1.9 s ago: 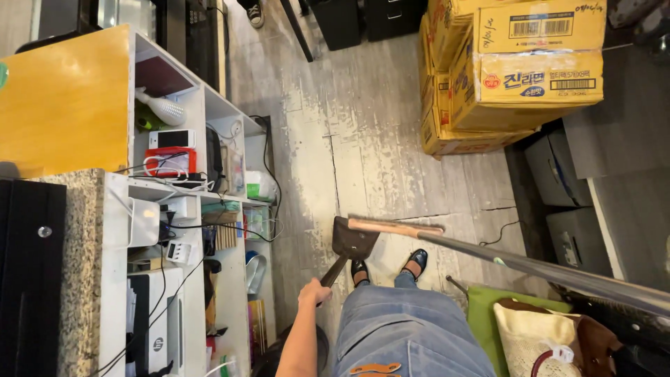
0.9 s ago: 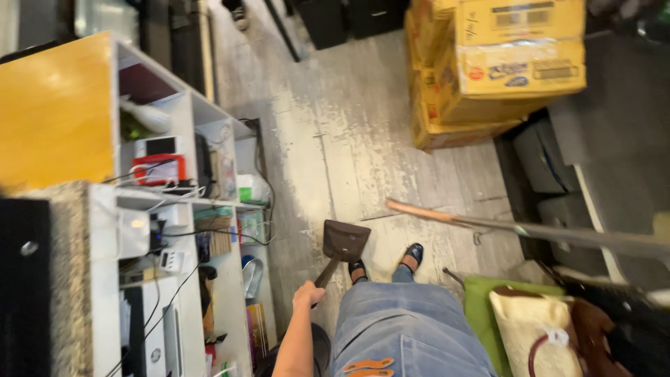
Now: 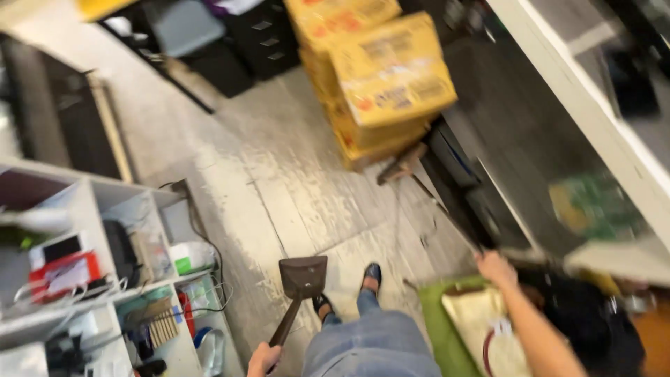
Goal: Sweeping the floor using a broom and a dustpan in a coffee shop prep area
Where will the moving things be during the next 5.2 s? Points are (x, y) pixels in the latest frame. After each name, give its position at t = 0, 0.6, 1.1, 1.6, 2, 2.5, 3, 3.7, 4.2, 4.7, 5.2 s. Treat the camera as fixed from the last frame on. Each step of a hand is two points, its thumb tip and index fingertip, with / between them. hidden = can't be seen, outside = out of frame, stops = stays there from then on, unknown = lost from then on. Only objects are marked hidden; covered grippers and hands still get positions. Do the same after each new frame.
broom with metal pole and peach grip: (445, 213) (425, 249) (421, 253) (422, 253) (428, 246) (433, 259) (439, 275) (378, 281) (421, 283) (403, 234) (366, 240)
dark brown long-handled dustpan: (299, 292) (303, 298) (303, 296) (303, 298) (305, 296) (301, 277) (268, 266) (258, 264) (265, 239) (254, 248) (236, 249)
left hand: (281, 350)/(280, 359) (293, 357)/(287, 361) (294, 356)/(287, 360) (294, 357)/(288, 361) (289, 348)/(287, 362) (267, 348)/(265, 349) (221, 329)/(217, 329) (221, 322)/(211, 325) (224, 304)/(219, 297) (212, 305)/(205, 297) (189, 299)/(188, 292)
right hand: (476, 254)/(481, 260) (442, 294)/(446, 311) (434, 301)/(432, 313) (431, 296)/(426, 312) (445, 285)/(442, 288) (432, 289)/(431, 290) (450, 325)/(448, 309) (388, 326)/(390, 310) (413, 334)/(421, 316) (394, 265)/(398, 263) (359, 290)/(376, 278)

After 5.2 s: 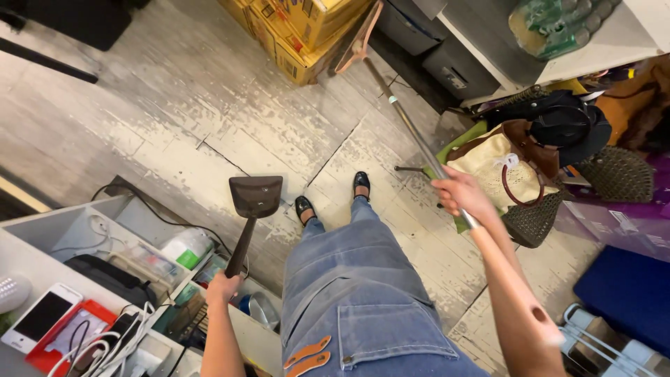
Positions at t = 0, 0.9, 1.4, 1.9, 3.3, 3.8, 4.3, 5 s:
broom with metal pole and peach grip: (415, 134) (385, 133) (398, 175) (381, 171) (314, 214) (333, 199) (277, 156) (223, 61)
dark brown long-handled dustpan: (252, 214) (241, 188) (245, 162) (239, 162) (224, 193) (218, 211) (158, 205) (113, 170)
left hand: (240, 281)/(230, 276) (219, 257)/(209, 251) (209, 215)/(203, 207) (210, 189)/(210, 188) (213, 223)/(216, 223) (226, 278)/(220, 282) (212, 282)/(212, 282) (188, 245)/(192, 247)
right hand: (435, 183)/(437, 166) (395, 162)/(395, 161) (429, 216)/(421, 199) (394, 213)/(396, 201) (348, 246)/(341, 234) (379, 241)/(372, 221) (329, 184)/(342, 187) (264, 75)/(279, 90)

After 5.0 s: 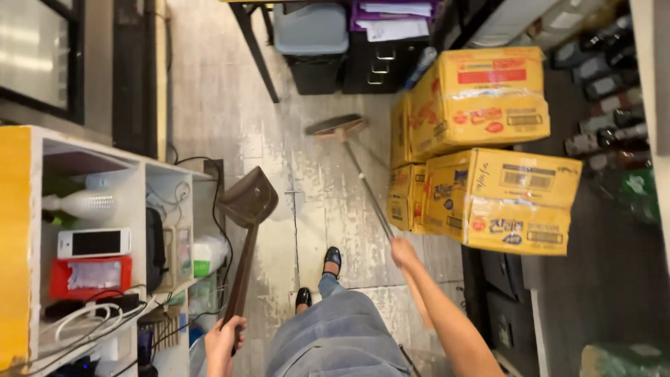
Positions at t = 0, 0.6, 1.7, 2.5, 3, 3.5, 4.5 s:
broom with metal pole and peach grip: (375, 204) (400, 267) outside (210, 115) (265, 121) (305, 117) (245, 68)
dark brown long-handled dustpan: (252, 220) (245, 225) hidden (253, 200) (278, 224) (295, 225) (221, 182)
left hand: (242, 319)/(242, 321) (246, 304)/(247, 306) unknown
right hand: (391, 238)/(391, 255) (433, 321)/(437, 331) (200, 12)/(205, 11) (251, 111)/(253, 115) (307, 107)/(292, 108) (351, 102)/(351, 100) (265, 86)/(270, 88)

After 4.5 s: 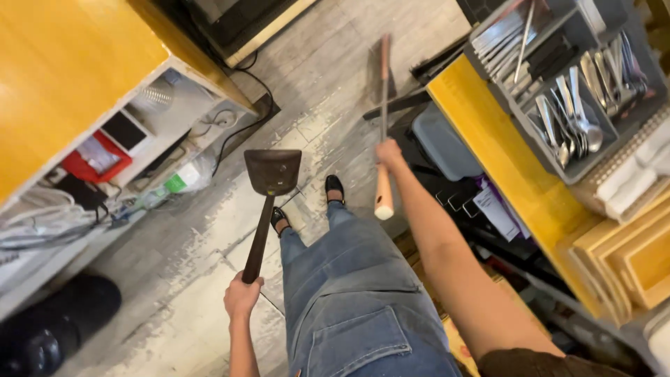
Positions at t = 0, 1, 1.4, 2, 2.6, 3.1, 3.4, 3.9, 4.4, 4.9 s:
broom with metal pole and peach grip: (384, 117) (377, 249) (406, 175) (381, 181) (380, 189) (364, 175) (365, 216) (401, 230) (364, 244) (337, 229)
dark brown long-handled dustpan: (271, 191) (255, 222) (266, 210) (262, 220) (240, 223) (237, 230) (247, 229) (245, 232) (223, 260) (190, 290)
left hand: (259, 281)/(251, 274) (210, 288)/(203, 278) (222, 287)/(214, 278) (210, 304)/(204, 293) (193, 303)/(185, 290) (197, 315)/(191, 307) (201, 300)/(194, 289) (219, 317)/(210, 309) (209, 330)/(197, 319) (184, 334)/(179, 328)
right hand: (380, 148)/(381, 148) (378, 298)/(385, 289) (401, 200)/(393, 201) (376, 205)/(362, 217) (373, 219)/(364, 229) (355, 201)/(346, 206) (369, 248)/(360, 261) (411, 278)/(417, 272) (399, 275)/(403, 266) (364, 273)/(372, 250)

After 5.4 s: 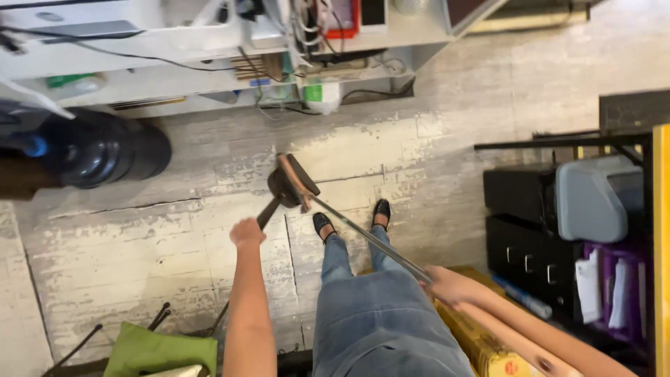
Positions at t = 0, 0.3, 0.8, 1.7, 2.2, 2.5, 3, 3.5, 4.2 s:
broom with metal pole and peach grip: (372, 239) (411, 229) (276, 236) outside outside outside outside outside outside
dark brown long-handled dustpan: (278, 197) (268, 225) (159, 342) outside outside outside outside outside outside
left hand: (261, 237)/(255, 232) (265, 298)/(262, 298) outside outside outside outside outside outside outside
right hand: (424, 289)/(421, 286) (481, 284)/(472, 273) (325, 240)/(321, 234) outside outside outside outside outside outside

